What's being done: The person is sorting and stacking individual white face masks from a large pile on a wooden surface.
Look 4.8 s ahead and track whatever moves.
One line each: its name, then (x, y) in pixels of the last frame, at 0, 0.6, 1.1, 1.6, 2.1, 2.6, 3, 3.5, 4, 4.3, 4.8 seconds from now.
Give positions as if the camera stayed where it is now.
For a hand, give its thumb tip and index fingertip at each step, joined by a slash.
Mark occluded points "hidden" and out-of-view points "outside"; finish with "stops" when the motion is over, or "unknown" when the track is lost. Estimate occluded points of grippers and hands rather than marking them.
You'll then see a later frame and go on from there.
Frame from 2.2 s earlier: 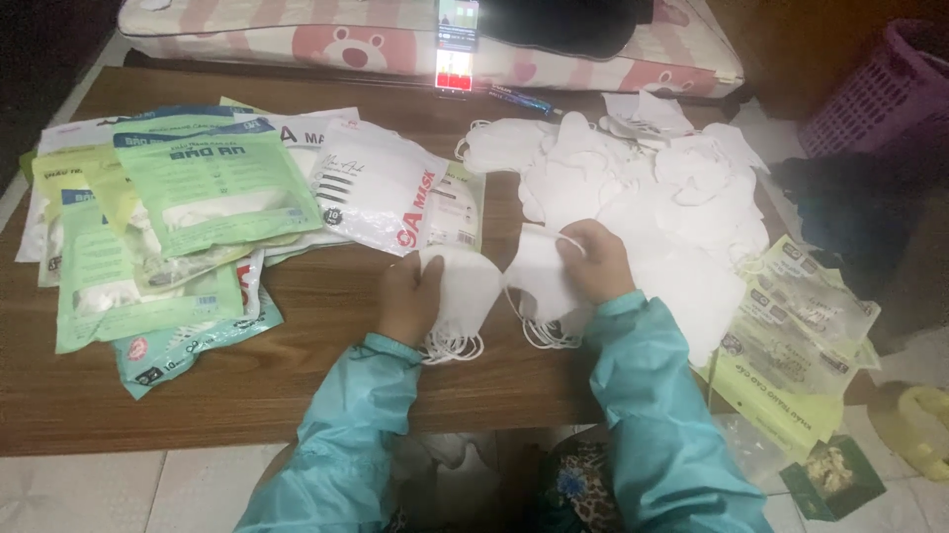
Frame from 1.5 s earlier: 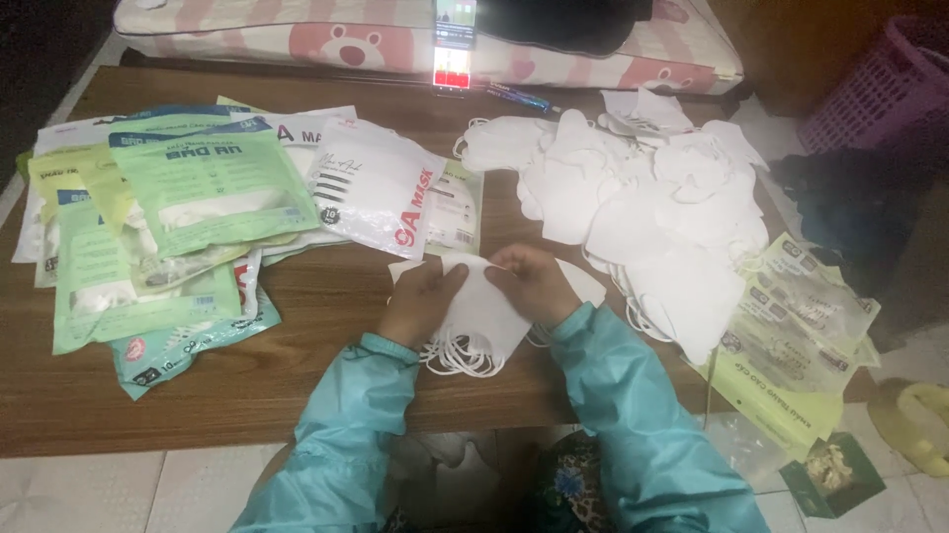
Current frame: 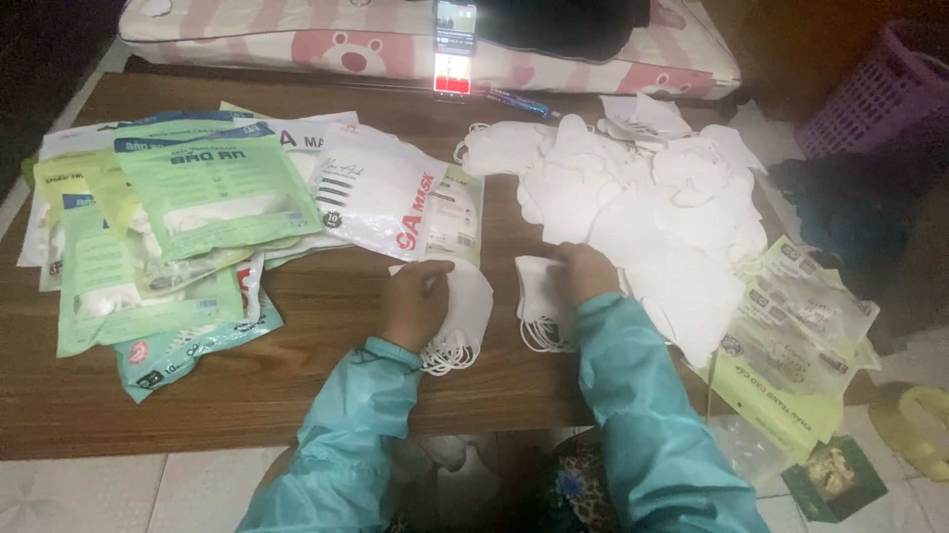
white face mask: (544, 290) (487, 314) hidden hidden hidden hidden hidden hidden hidden hidden hidden
white face mask: hidden hidden (536, 291) (537, 290) (533, 290) (533, 290) (539, 291) (495, 321) (489, 322) hidden hidden
left hand: (440, 275)/(450, 266) (465, 272)/(454, 271) (447, 266)/(448, 270) (446, 270)/(445, 272) (444, 271)/(445, 274) (440, 271)/(443, 273) (436, 268)/(438, 269) (461, 275)/(459, 277) (462, 285)/(458, 281) (450, 270)/(449, 271) (442, 268)/(444, 271)
right hand: (559, 270)/(550, 250) (492, 289)/(486, 277) (545, 288)/(535, 248) (554, 281)/(540, 249) (552, 287)/(548, 251) (544, 288)/(541, 252) (535, 276)/(539, 267) (488, 301)/(488, 293) (478, 302)/(478, 297) (523, 296)/(527, 264) (540, 285)/(535, 247)

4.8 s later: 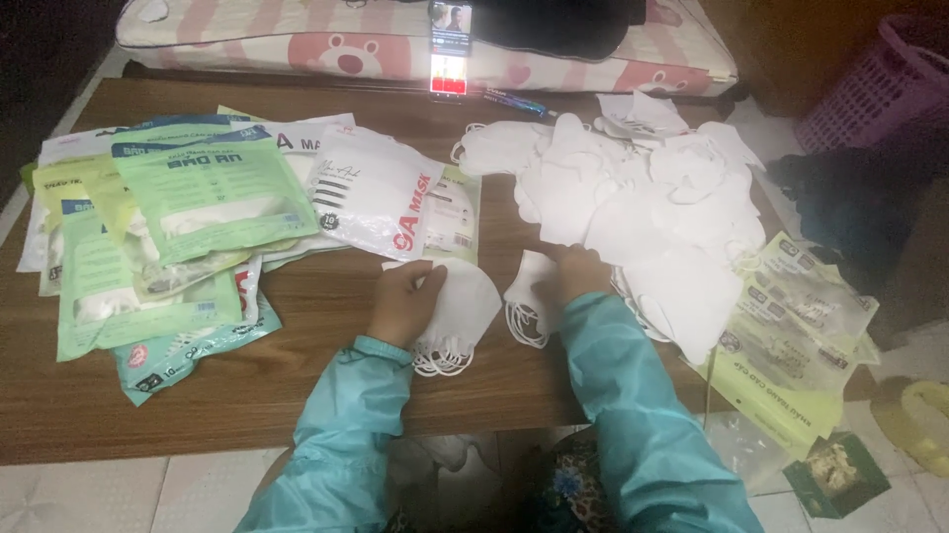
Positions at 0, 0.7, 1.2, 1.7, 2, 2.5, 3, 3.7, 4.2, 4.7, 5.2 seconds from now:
stack of white face masks: (461, 308) (451, 307) (458, 314) (460, 295) (460, 293) (458, 293) (454, 304) (464, 293) (451, 287) (447, 288) (454, 300)
white face mask: (534, 289) (509, 307) (490, 314) hidden hidden hidden hidden hidden hidden hidden hidden
white face mask: hidden hidden hidden (531, 293) (531, 293) (529, 296) (499, 307) hidden hidden hidden hidden
white face mask: hidden hidden hidden hidden hidden hidden hidden (531, 304) (531, 304) (526, 283) (486, 306)
left hand: (440, 269)/(442, 272) (448, 265)/(448, 266) (462, 279)/(462, 277) (433, 256)/(432, 253) (429, 253)/(433, 249) (428, 255)/(429, 251) (453, 268)/(454, 266) (445, 259)/(443, 253) (424, 250)/(424, 241) (421, 249)/(416, 244) (455, 270)/(454, 262)
right hand: (539, 285)/(534, 248) (518, 279)/(512, 269) (489, 282)/(484, 273) (528, 235)/(540, 196) (534, 279)/(529, 239) (543, 270)/(546, 258) (513, 278)/(505, 270) (513, 260)/(511, 255) (549, 282)/(539, 259) (541, 258)/(541, 249) (498, 271)/(490, 266)

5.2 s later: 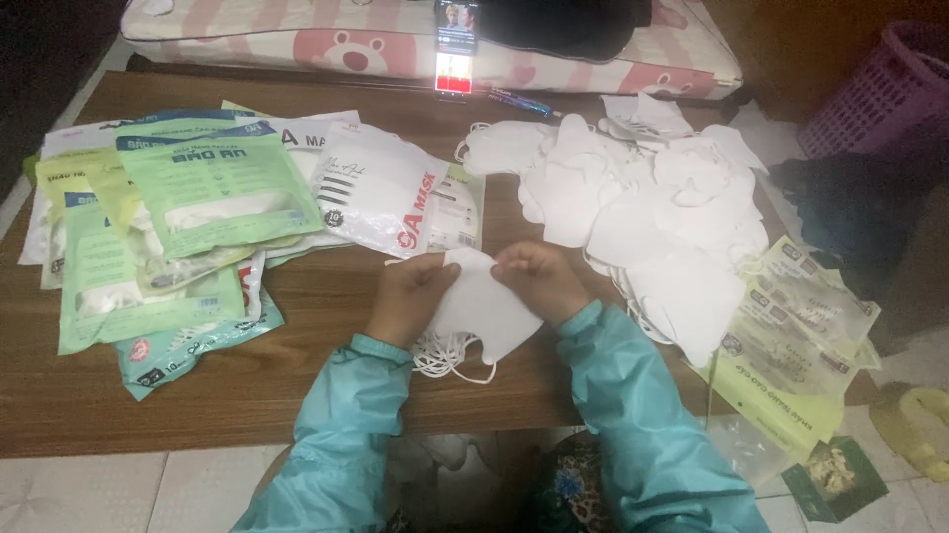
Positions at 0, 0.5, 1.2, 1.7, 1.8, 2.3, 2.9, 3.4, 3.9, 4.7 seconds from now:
stack of white face masks: (455, 299) (462, 288) (421, 238) (437, 255) (440, 257) (447, 268) (449, 270) (449, 273) (450, 276) (455, 289)
small bundle of white face masks: hidden hidden (448, 312) (518, 302) (525, 302) (544, 296) (555, 297) stops
white face mask: hidden hidden hidden hidden hidden hidden hidden (553, 294) (561, 313) (502, 376)
left hand: (457, 269)/(456, 261) (439, 254)/(433, 249) (357, 226)/(356, 214) (385, 229)/(385, 221) (389, 229)/(389, 221) (403, 236)/(405, 228) (410, 243)/(411, 234) (413, 245)/(412, 237) (415, 245)/(416, 237) (427, 252)/(424, 244)
right hand: (499, 270)/(492, 266) (498, 252)/(497, 249) (431, 348)/(449, 327) (533, 309)/(529, 298) (538, 301)/(536, 254) (549, 289)/(552, 255) (565, 284)/(561, 266) (562, 278)/(564, 262) (544, 287)/(556, 266) (499, 375)/(481, 326)

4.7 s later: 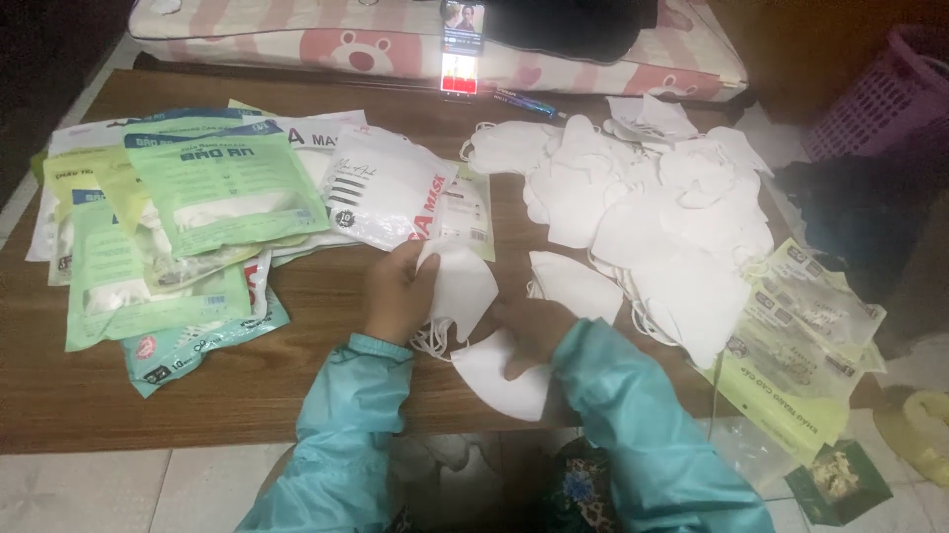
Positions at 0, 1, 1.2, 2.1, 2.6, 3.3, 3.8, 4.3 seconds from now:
stack of white face masks: (458, 289) (438, 257) (416, 251) (467, 302) (469, 315) (481, 315) (475, 303) (465, 294)
white face mask: (504, 376) (517, 276) (516, 253) (479, 300) (480, 319) hidden hidden hidden
left hand: (431, 252)/(428, 244) (394, 235)/(390, 226) (398, 239)/(395, 229) (453, 264)/(453, 258) (457, 271)/(458, 264) (478, 286)/(475, 243) (451, 272)/(467, 262) (442, 275)/(452, 264)
right hand: (502, 375)/(483, 326) (516, 265)/(522, 253) (522, 244)/(533, 235) (488, 264)/(493, 252) (487, 287)/(483, 276) (490, 265)/(491, 261) (543, 291)/(543, 246) (565, 274)/(555, 249)

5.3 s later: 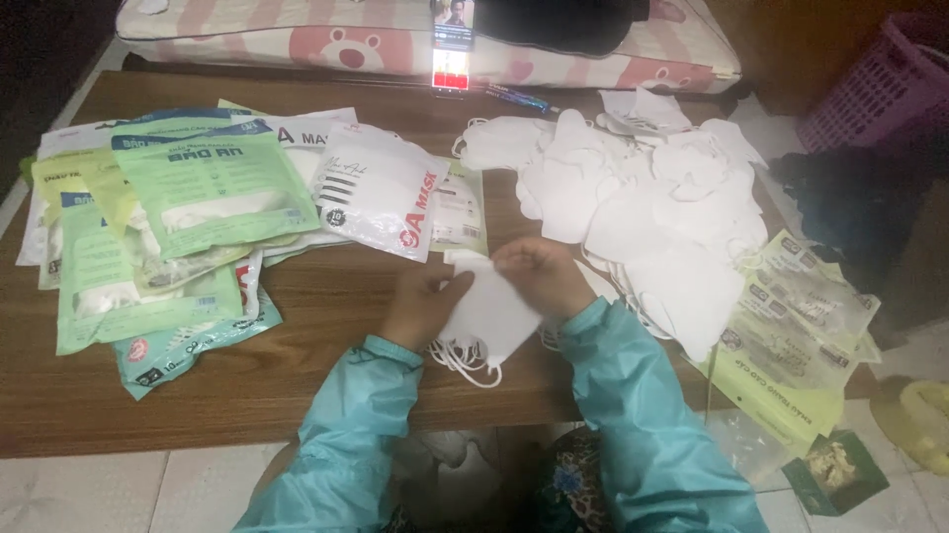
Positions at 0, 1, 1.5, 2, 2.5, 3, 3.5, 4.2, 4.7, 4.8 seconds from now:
stack of white face masks: (469, 308) (472, 300) (471, 299) (470, 298) (467, 296) (460, 300) (468, 311) (472, 296) (461, 292) (454, 291)
white face mask: hidden (551, 283) (554, 285) (555, 286) (547, 273) (504, 311) (488, 319) hidden hidden hidden
left hand: (472, 277)/(465, 278) (447, 264)/(449, 268) (447, 264)/(449, 268) (445, 264)/(446, 267) (437, 260)/(439, 265) (454, 268)/(448, 270) (461, 274)/(463, 278) (441, 258)/(444, 264) (437, 254)/(438, 260) (437, 254)/(437, 260)
right hand: (504, 269)/(496, 258) (549, 289)/(555, 269) (560, 294)/(554, 253) (567, 278)/(561, 258) (566, 244)/(563, 236) (518, 273)/(507, 266) (496, 274)/(488, 268) (573, 289)/(568, 260) (564, 266)/(563, 252) (549, 269)/(551, 256)

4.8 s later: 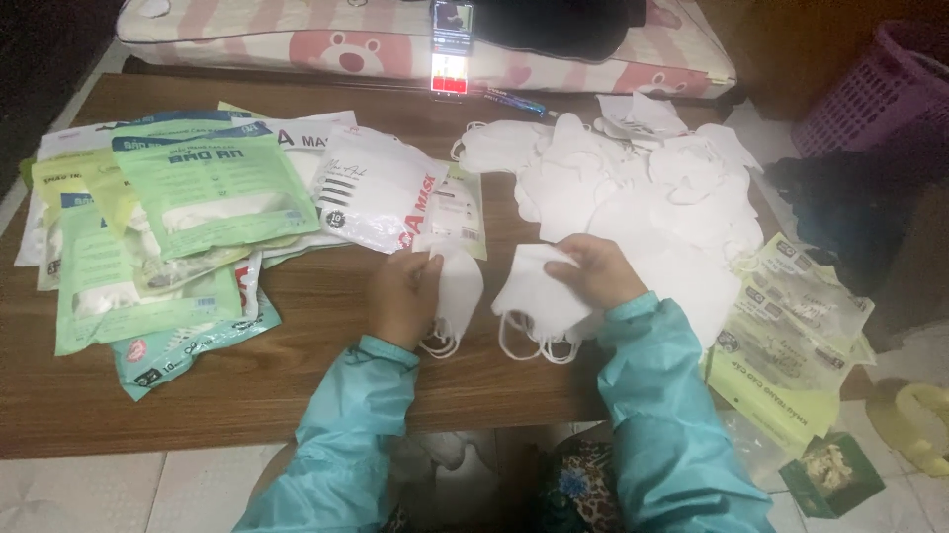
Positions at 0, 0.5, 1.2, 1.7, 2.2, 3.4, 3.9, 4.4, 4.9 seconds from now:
stack of white face masks: (454, 292) (467, 307) (476, 303) (475, 303) (463, 298) (471, 311) (475, 309) (473, 307) (461, 301)
white face mask: (540, 290) (491, 310) hidden hidden hidden hidden hidden hidden hidden
white face mask: hidden hidden (553, 290) (550, 290) (545, 282) (485, 315) hidden hidden hidden
white face mask: hidden hidden hidden hidden hidden hidden (549, 289) (551, 290) (525, 306)
left hand: (437, 255)/(437, 261) (460, 272)/(462, 274) (450, 267)/(454, 271) (447, 268)/(454, 273) (441, 263)/(441, 268) (457, 274)/(454, 275) (450, 273)/(455, 276) (451, 272)/(453, 277) (443, 267)/(443, 272)
right hand: (549, 270)/(550, 257) (495, 288)/(493, 280) (565, 284)/(561, 259) (563, 287)/(566, 276) (552, 270)/(558, 246) (493, 285)/(492, 274) (547, 290)/(546, 252) (564, 278)/(558, 251) (527, 266)/(523, 257)

